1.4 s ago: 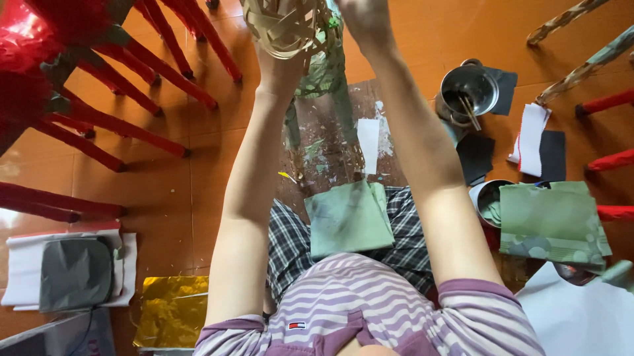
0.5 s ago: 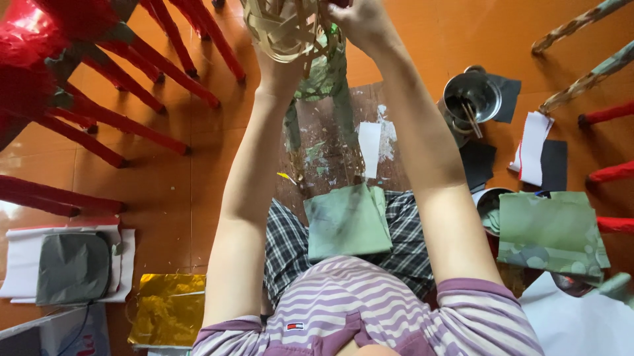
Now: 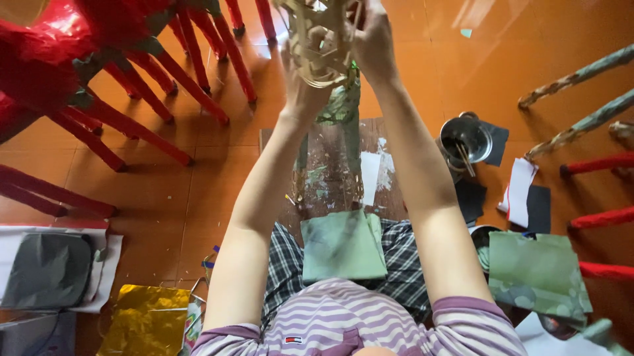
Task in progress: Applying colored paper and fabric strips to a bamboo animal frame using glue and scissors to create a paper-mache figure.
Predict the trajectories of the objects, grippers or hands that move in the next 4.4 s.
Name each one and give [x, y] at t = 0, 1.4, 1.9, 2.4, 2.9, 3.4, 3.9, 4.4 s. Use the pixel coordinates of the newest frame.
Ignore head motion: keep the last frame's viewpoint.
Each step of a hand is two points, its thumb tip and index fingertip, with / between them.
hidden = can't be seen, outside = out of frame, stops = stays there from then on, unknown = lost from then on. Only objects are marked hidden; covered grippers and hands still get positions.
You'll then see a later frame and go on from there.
bamboo animal frame with green paper: [332, 74] [324, 71] [314, 87] [327, 91] [309, 89] [315, 165] [315, 187] [310, 186]
left hand: [346, 63]/[341, 42] [340, 70]/[316, 38] [246, 237]/[242, 227] [250, 246]/[251, 241] [248, 240]/[248, 235] [274, 226]/[251, 206] [285, 221]/[277, 215] [290, 226]/[285, 218]
right hand: [338, 14]/[348, 12] [308, 12]/[319, 11] [313, 167]/[309, 169] [290, 142]/[301, 133] [309, 150]/[313, 144] [365, 195]/[365, 179] [390, 187]/[394, 176] [393, 191]/[396, 184]

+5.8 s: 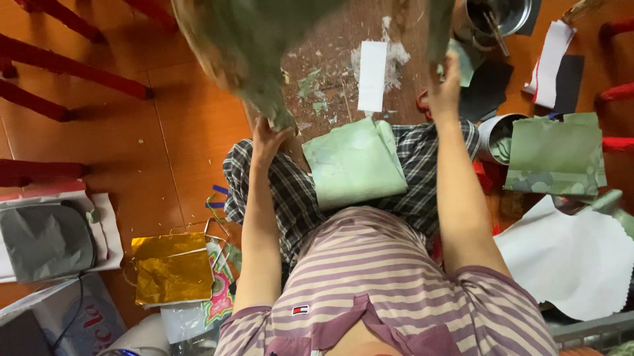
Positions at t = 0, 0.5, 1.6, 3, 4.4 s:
bamboo animal frame with green paper: [287, 25] [276, 76] [284, 86] [277, 82] outside
left hand: [290, 128]/[273, 105] [288, 109]/[288, 104] [292, 96]/[291, 91] [275, 121]/[294, 118] [279, 141]/[284, 137]
right hand: [425, 60]/[433, 52] [419, 47]/[426, 42] [354, 148]/[355, 138] [418, 110]/[429, 102] [351, 133]/[356, 112]

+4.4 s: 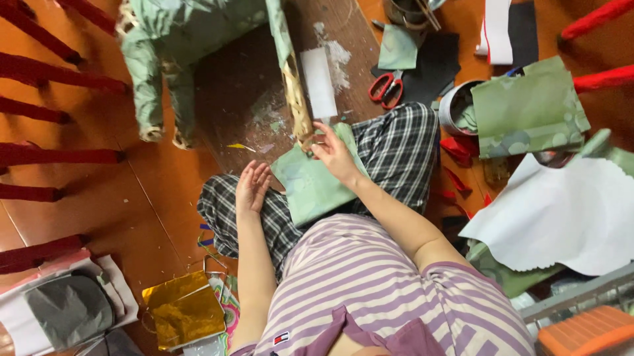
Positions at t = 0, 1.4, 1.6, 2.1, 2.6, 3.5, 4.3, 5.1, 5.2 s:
bamboo animal frame with green paper: [203, 30] [187, 89] [202, 73] [229, 25] [226, 40] [225, 19] [220, 18] [229, 71] [229, 71]
black paper sheet: [434, 67] [434, 67] [434, 67] [434, 67] [434, 67] [434, 67] [425, 60] [444, 80] [446, 80]
black paper sheet: hidden hidden hidden hidden hidden hidden [419, 67] [440, 85] [442, 85]
left hand: [249, 167]/[254, 160] [277, 102]/[258, 81] [223, 75]/[225, 57] [86, 153]/[143, 112] [227, 165]/[242, 153] [262, 147]/[269, 140] [256, 155]/[285, 147] [287, 168]/[316, 174] [298, 165]/[324, 170]
right hand: [313, 143]/[313, 122] [330, 136]/[326, 134] [325, 124]/[317, 123] [347, 108]/[323, 111] [308, 121]/[302, 114] [425, 63]/[438, 49] [426, 71]/[435, 67] [465, 76]/[465, 78] [460, 83]/[460, 84]

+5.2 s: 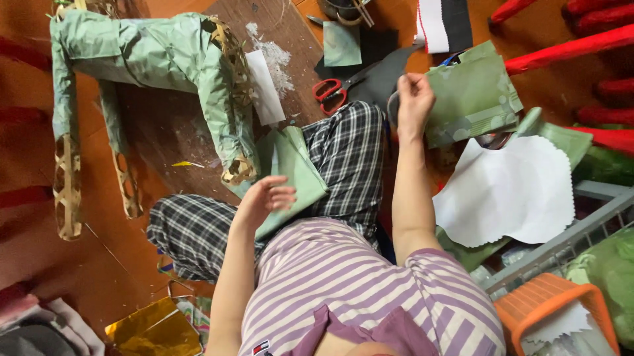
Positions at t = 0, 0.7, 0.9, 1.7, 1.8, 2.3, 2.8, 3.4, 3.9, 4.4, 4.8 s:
black paper sheet: [382, 79] [298, 138] [295, 139] [295, 150] [296, 150] [301, 149] [295, 149] [290, 151] [289, 152] [290, 146] [287, 177]
black paper sheet: [384, 81] [305, 138] [302, 139] [302, 150] [303, 150] [307, 148] [303, 147] [298, 149] [294, 150] [324, 123] [365, 70]
left hand: [257, 177]/[285, 178] [285, 159]/[291, 151] [278, 156]/[289, 151] [287, 159]/[295, 159] [286, 159]/[295, 159] [291, 158]/[301, 154] [290, 157]/[295, 155] [284, 157]/[290, 157] [284, 156]/[289, 153] [286, 160]/[282, 162] [270, 181]/[271, 167]
right hand: [400, 78]/[401, 79] [287, 184]/[303, 178] [287, 185]/[307, 178] [301, 161]/[305, 164] [302, 159]/[305, 163] [300, 162]/[303, 163] [300, 162]/[302, 164] [300, 161]/[304, 160] [295, 173]/[298, 170] [334, 130]/[337, 133] [383, 101]/[385, 89]

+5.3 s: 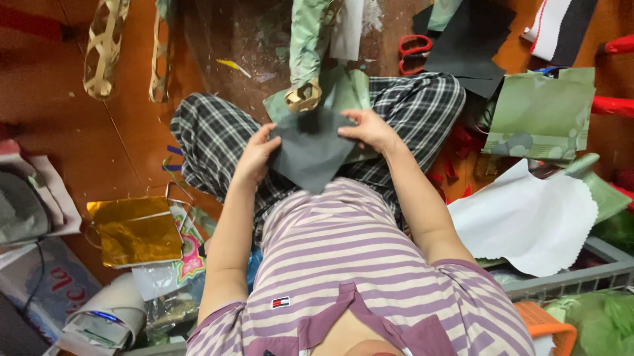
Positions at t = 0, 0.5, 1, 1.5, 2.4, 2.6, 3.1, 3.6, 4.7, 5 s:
bamboo animal frame with green paper: [307, 30] [307, 30] [307, 30] [307, 30] [316, 24] [318, 25] [318, 20] [317, 3] outside outside
black paper sheet: [312, 148] [301, 113] [288, 104] [296, 88] [312, 91] [313, 93] [330, 100] [322, 95] [304, 99] [295, 106]
white and red paper strips: [546, 28] [546, 28] [546, 28] [546, 28] [546, 28] [546, 28] [546, 28] [546, 28] [546, 28] outside
left hand: [281, 137]/[283, 127] [272, 113]/[284, 111] [279, 103]/[299, 100] [301, 98]/[295, 90] [308, 63]/[305, 49] [315, 66]/[323, 57] [321, 79]/[321, 66] [323, 73]/[331, 68] [293, 70]/[322, 72] [281, 76]/[310, 86]
right hand: [338, 131]/[331, 123] [335, 102]/[334, 94] [313, 143]/[298, 120] [311, 79]/[321, 78] [317, 69]/[326, 57] [317, 67]/[325, 57] [347, 130]/[345, 132] [329, 74]/[339, 59] outside [560, 6]/[572, 5]

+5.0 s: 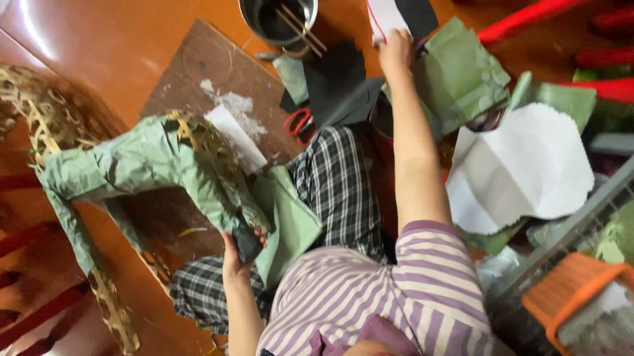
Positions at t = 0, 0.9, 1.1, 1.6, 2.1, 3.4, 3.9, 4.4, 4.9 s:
bamboo animal frame with green paper: [129, 163] [153, 166] stops
black paper sheet: [247, 243] [262, 227] stops
white and red paper strips: [384, 20] [362, 128] [336, 160] [248, 206] [282, 234] [292, 209] [293, 189] [346, 216] [388, 217]
left hand: [221, 233]/[249, 221] [233, 227]/[225, 221] [298, 227]/[304, 221] [240, 234]/[261, 207] [281, 240]/[297, 221] [267, 231]/[247, 212] [265, 224]/[256, 220] [301, 262]/[305, 238] [309, 241]/[314, 228]
right hand: [378, 44]/[386, 38] [390, 113]/[392, 90] [351, 168]/[349, 141] [302, 260]/[296, 232] [265, 218]/[259, 222] [287, 200]/[285, 194] [299, 198]/[294, 189] [388, 192]/[364, 170] [462, 194]/[464, 186]

